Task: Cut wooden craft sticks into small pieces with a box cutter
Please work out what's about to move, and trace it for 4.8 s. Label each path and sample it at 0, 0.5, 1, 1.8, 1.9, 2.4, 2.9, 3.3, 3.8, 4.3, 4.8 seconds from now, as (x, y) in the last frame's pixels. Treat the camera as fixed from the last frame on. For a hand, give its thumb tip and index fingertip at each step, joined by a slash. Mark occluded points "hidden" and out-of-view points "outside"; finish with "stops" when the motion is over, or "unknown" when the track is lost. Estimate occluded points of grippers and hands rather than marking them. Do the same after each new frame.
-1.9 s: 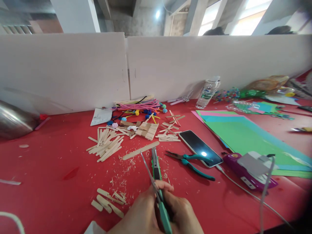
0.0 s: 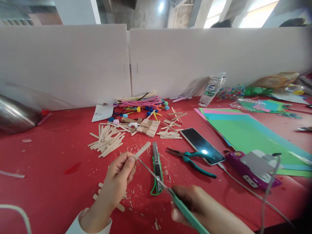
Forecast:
green-handled scissors: (170, 191) (164, 171) (162, 174) (161, 176) (161, 177) (161, 176) (162, 175) (163, 176) (166, 176) (161, 167) (162, 164)
wooden craft stick: (136, 155) (131, 151) (128, 149) (129, 149) (129, 149) (129, 149) (130, 150) (131, 149) (131, 152) (129, 148) (129, 149)
left hand: (134, 157)/(133, 170) (130, 153)/(130, 164) (126, 149)/(128, 162) (126, 150)/(128, 165) (127, 150)/(129, 165) (126, 150)/(128, 164) (128, 152)/(129, 157) (129, 152)/(131, 157) (131, 155)/(131, 160) (133, 150)/(130, 154) (132, 153)/(127, 154)
right hand: (167, 215)/(181, 216) (176, 177)/(177, 181) (157, 193)/(169, 190) (159, 199)/(164, 190) (159, 199)/(164, 191) (159, 189)/(162, 191) (158, 184)/(169, 188) (160, 188)/(174, 194) (165, 198)/(177, 197) (171, 166)/(171, 172) (174, 163)/(173, 167)

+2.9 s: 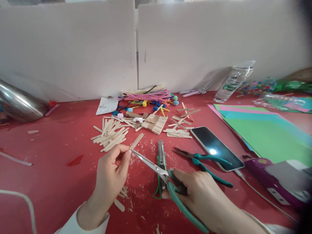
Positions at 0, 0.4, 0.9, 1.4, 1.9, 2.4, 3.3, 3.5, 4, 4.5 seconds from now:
green-handled scissors: (167, 177) (168, 179) (172, 180) (167, 169) (168, 166) (173, 180) (167, 178) (168, 178) (166, 172) (170, 176)
wooden craft stick: (132, 148) (133, 147) (133, 151) (131, 146) (131, 147) (124, 140) (132, 146) (132, 146) (133, 148) (133, 149)
left hand: (130, 151)/(131, 155) (130, 150)/(133, 156) (133, 154)/(133, 159) (136, 149)/(132, 153) (134, 153)/(129, 152) (126, 145)/(125, 149) (133, 151)/(132, 150) (133, 150)/(133, 151) (133, 152)/(133, 154) (133, 153)/(132, 154)
right hand: (162, 188)/(173, 192) (164, 192)/(179, 200) (169, 206)/(184, 205) (179, 171)/(178, 175) (182, 167)/(181, 170) (169, 200)/(179, 202) (159, 198)/(170, 194) (161, 191)/(171, 193) (178, 174)/(178, 180) (165, 186)/(179, 193)

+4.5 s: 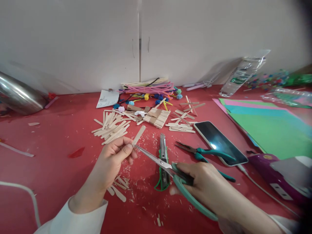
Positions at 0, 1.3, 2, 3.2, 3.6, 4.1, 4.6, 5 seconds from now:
green-handled scissors: (172, 170) (168, 164) (172, 181) (168, 172) (169, 174) (167, 170) (169, 164) (170, 172)
left hand: (135, 147)/(134, 147) (134, 145)/(132, 148) (136, 145)/(136, 149) (132, 142)/(133, 145) (132, 143)/(134, 146) (132, 144)/(133, 151) (132, 148)/(131, 152) (128, 144)/(132, 149)
right hand: (167, 180)/(181, 186) (178, 169)/(180, 173) (173, 204)/(190, 204) (159, 194)/(171, 189) (161, 193)/(172, 193) (169, 176)/(178, 184) (185, 166)/(182, 170) (168, 179)/(178, 186)

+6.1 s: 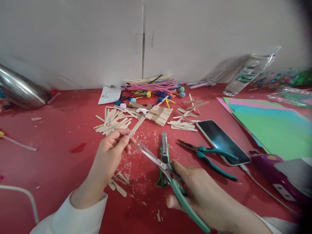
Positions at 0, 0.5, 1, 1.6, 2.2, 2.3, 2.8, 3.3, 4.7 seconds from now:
wooden craft stick: (134, 131) (136, 135) (136, 135) (137, 137) (135, 136) (135, 136) (136, 136) (137, 136) (131, 132)
left hand: (130, 136)/(131, 135) (131, 138)/(134, 138) (130, 138)/(132, 139) (132, 140)/(134, 140) (135, 142)/(134, 141) (134, 141)/(133, 139) (133, 139)/(135, 136) (133, 139)/(135, 139) (128, 138)/(129, 136)
right hand: (160, 194)/(172, 186) (160, 185)/(174, 188) (160, 185)/(175, 186) (161, 180)/(175, 184) (163, 195)/(180, 196) (163, 191)/(177, 193) (160, 187)/(175, 185) (160, 183)/(176, 185) (162, 195)/(170, 187)

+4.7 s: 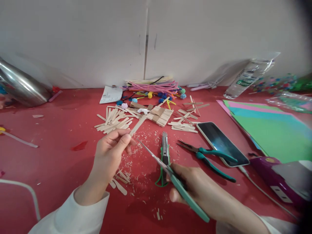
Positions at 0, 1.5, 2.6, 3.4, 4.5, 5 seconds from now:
green-handled scissors: (169, 171) (171, 172) (171, 171) (176, 169) (168, 168) (169, 176)
wooden craft stick: (134, 131) (137, 135) (138, 137) (134, 130) (137, 131) (137, 133)
left hand: (131, 136)/(131, 135) (133, 138)/(136, 139) (136, 137)/(136, 144) (132, 132)/(133, 134) (137, 136)/(135, 136) (131, 137)/(133, 136)
right hand: (163, 193)/(170, 186) (167, 189)/(171, 187) (164, 180)/(175, 187) (177, 179)/(178, 186) (170, 189)/(170, 187) (168, 199)/(168, 192)

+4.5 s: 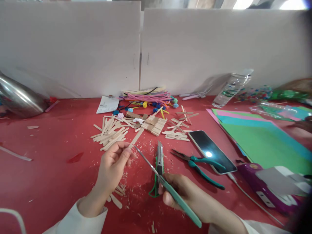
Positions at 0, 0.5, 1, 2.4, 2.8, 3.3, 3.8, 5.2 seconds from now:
green-handled scissors: (162, 179) (163, 186) hidden (164, 185) (164, 187) (165, 186) stops
right hand: (162, 200)/(164, 198) (162, 211)/(162, 203) unknown

